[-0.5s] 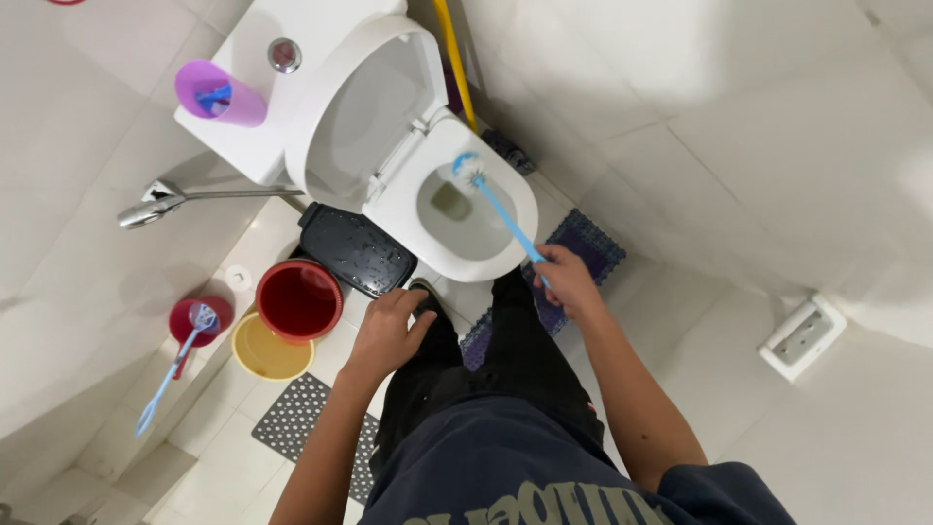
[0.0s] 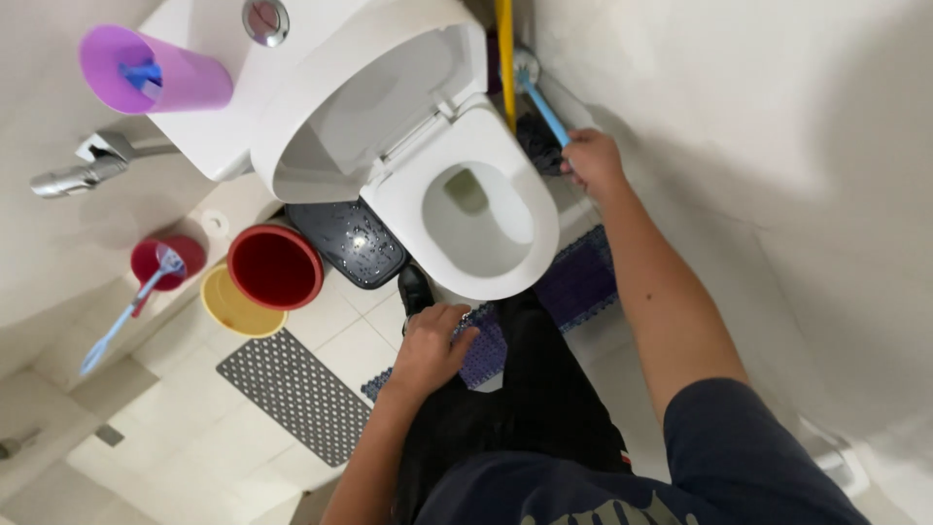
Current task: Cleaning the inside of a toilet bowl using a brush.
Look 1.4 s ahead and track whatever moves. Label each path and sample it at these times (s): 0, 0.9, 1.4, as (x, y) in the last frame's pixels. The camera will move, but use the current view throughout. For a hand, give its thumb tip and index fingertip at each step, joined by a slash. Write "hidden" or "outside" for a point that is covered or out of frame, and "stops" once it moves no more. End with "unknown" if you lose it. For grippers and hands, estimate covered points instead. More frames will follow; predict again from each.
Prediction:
left hand: (471, 332)/(465, 309) (440, 339)/(431, 319) (373, 415)/(368, 389)
right hand: (566, 152)/(566, 134) (560, 92)/(551, 98) (612, 347)/(613, 347)

